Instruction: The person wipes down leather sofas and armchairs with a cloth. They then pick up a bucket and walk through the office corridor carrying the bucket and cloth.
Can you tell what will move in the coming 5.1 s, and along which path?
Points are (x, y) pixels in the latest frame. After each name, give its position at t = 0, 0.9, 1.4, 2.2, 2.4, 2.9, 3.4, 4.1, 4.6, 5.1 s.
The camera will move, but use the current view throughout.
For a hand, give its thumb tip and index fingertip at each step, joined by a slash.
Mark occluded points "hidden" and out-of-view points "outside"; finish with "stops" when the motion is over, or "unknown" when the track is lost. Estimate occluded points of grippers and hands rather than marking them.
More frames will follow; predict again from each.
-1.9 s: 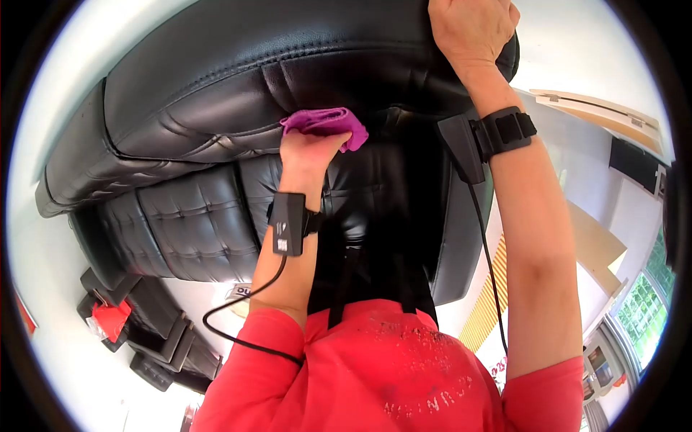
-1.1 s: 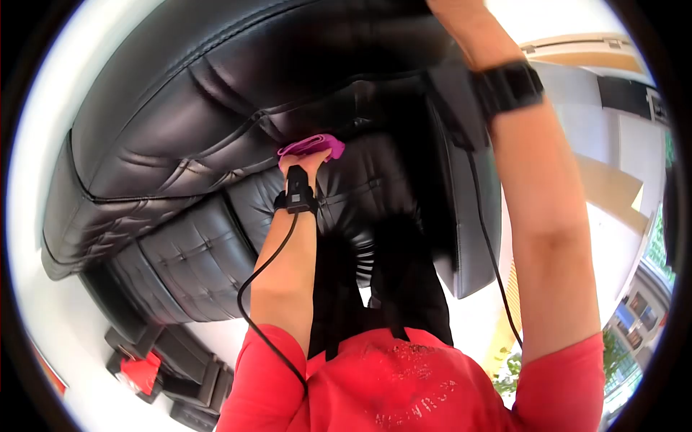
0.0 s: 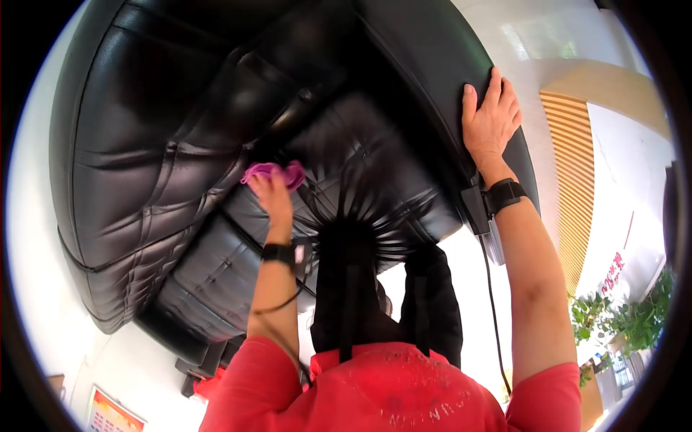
purple cleaning cloth: (274, 174) (388, 134) (302, 166) (243, 207) (267, 233) (249, 220) (319, 281) (366, 250) (361, 188) (272, 210)
left hand: (273, 171)/(260, 166) (404, 147)/(398, 123) (316, 172)/(299, 152) (257, 203)/(237, 196) (284, 232)/(264, 226) (264, 218)/(242, 211) (330, 277)/(310, 269) (372, 260)/(367, 241) (377, 190)/(359, 175) (285, 194)/(262, 197)
right hand: (467, 87)/(497, 70) (463, 85)/(493, 68) (466, 83)/(491, 69) (471, 77)/(498, 60) (472, 75)/(498, 59) (480, 69)/(498, 50) (487, 82)/(494, 57) (472, 67)/(497, 52) (467, 74)/(496, 59) (464, 79)/(497, 62)

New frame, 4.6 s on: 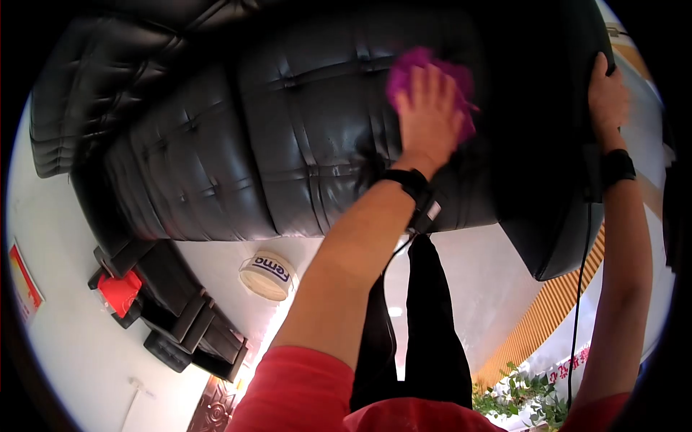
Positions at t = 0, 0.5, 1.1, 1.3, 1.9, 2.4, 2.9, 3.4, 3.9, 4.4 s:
purple cleaning cloth: (431, 94) (296, 67) (446, 19) (490, 122) (427, 59) (367, 97) (442, 195) (408, 150) (278, 195) (343, 212)
left hand: (449, 108)/(439, 76) (325, 56)/(295, 46) (466, 40)/(467, 13) (497, 152)/(508, 124) (446, 84)/(439, 51) (383, 118)/(376, 86) (442, 217)/(446, 186) (420, 169)/(403, 137) (299, 194)/(273, 184) (365, 221)/(343, 202)
right hand: (597, 52)/(615, 67) (596, 51)/(617, 66) (604, 55)/(620, 70) (604, 54)/(620, 70) (604, 54)/(618, 71) (604, 51)/(611, 69) (599, 54)/(611, 69) (589, 55)/(600, 59) (595, 58)/(604, 51) (595, 58)/(598, 52)

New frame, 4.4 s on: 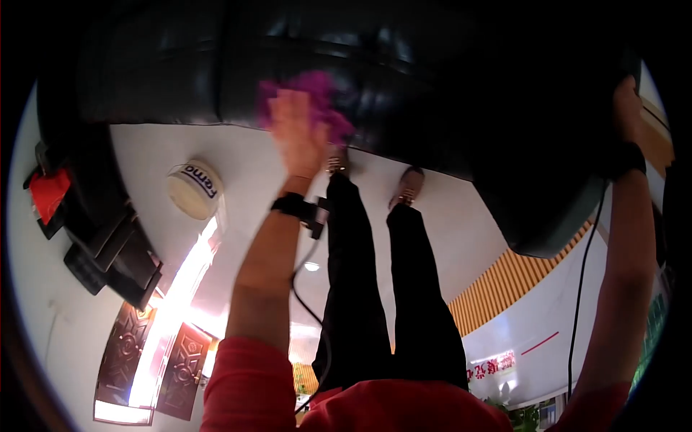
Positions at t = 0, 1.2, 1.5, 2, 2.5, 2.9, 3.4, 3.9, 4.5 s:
purple cleaning cloth: (306, 106) (477, 144) (484, 112) (517, 202) (554, 114) (580, 40) hidden (577, 50) (523, 125)
left hand: (328, 126)/(311, 93) (469, 181)/(492, 160) (478, 133)/(498, 110) (527, 210)/(520, 180) (565, 134)/(551, 94) (592, 46)/(583, 36) unknown
right hand: (622, 82)/(625, 83) (625, 87)/(636, 104) (637, 81)/(638, 103) (632, 80)/(637, 104) (627, 77)/(637, 103) stops

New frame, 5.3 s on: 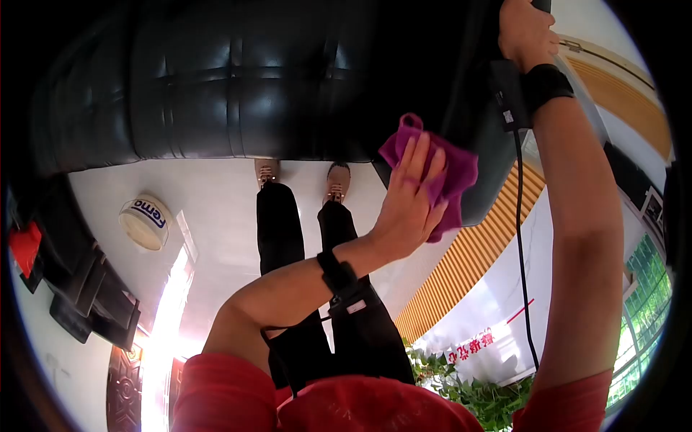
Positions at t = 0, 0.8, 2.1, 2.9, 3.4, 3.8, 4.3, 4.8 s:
purple cleaning cloth: (430, 173) (376, 219) (262, 133) (258, 128) (360, 114) (309, 121) (301, 131) (457, 203)
left hand: (448, 196)/(437, 142) (376, 188)/(381, 180) (247, 153)/(278, 142) (246, 139)/(262, 129) (334, 119)/(352, 118) (296, 127)/(311, 122) (283, 138)/(301, 133) (417, 211)/(445, 206)
right hand: outside/(537, 10) (513, 17)/(546, 25) (415, 230)/(430, 218) (266, 292)/(263, 287) (262, 288)/(258, 284) (273, 281)/(269, 275) (279, 292)/(275, 287) (301, 293)/(297, 287)

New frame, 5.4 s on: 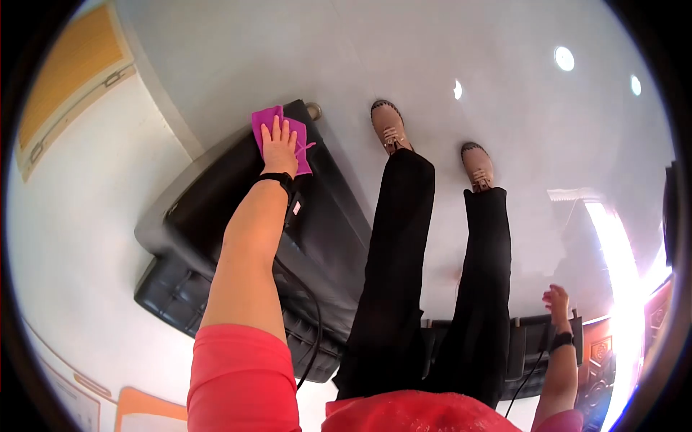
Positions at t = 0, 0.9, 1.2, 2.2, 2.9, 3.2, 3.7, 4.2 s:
purple cleaning cloth: (219, 235) (245, 195) (204, 242) (158, 277) (163, 297) (179, 310) (186, 243) (268, 147)
right hand: (551, 287)/(549, 283) (563, 256)/(558, 248) (570, 245)/(567, 235) (229, 344)/(229, 320) (179, 313)/(169, 306) (194, 336)/(180, 321) (184, 264)/(193, 248) (267, 164)/(271, 154)

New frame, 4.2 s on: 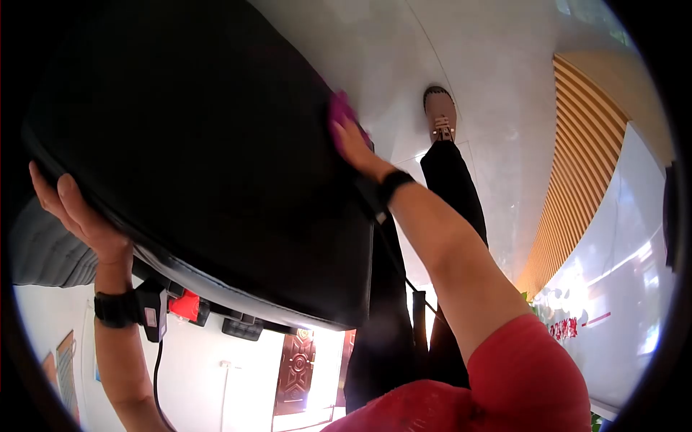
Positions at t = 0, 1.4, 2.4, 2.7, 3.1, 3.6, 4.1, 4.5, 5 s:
purple cleaning cloth: (344, 120) (359, 160) (216, 238) (197, 218) (231, 174) (188, 160) (107, 173) (161, 195) (161, 233)
left hand: (115, 171)/(59, 167) (65, 169)/(34, 158) (66, 166)/(34, 163) (69, 166)/(35, 163) (69, 167)/(37, 163) (74, 163)/(37, 159) stops
right hand: (333, 136)/(332, 119) (347, 171)/(358, 155) (212, 268)/(211, 206) (184, 243)/(189, 177) (205, 191)/(222, 148) (152, 157)/(177, 126) (118, 217)/(105, 144) (154, 229)/(151, 146) (153, 259)/(152, 182)

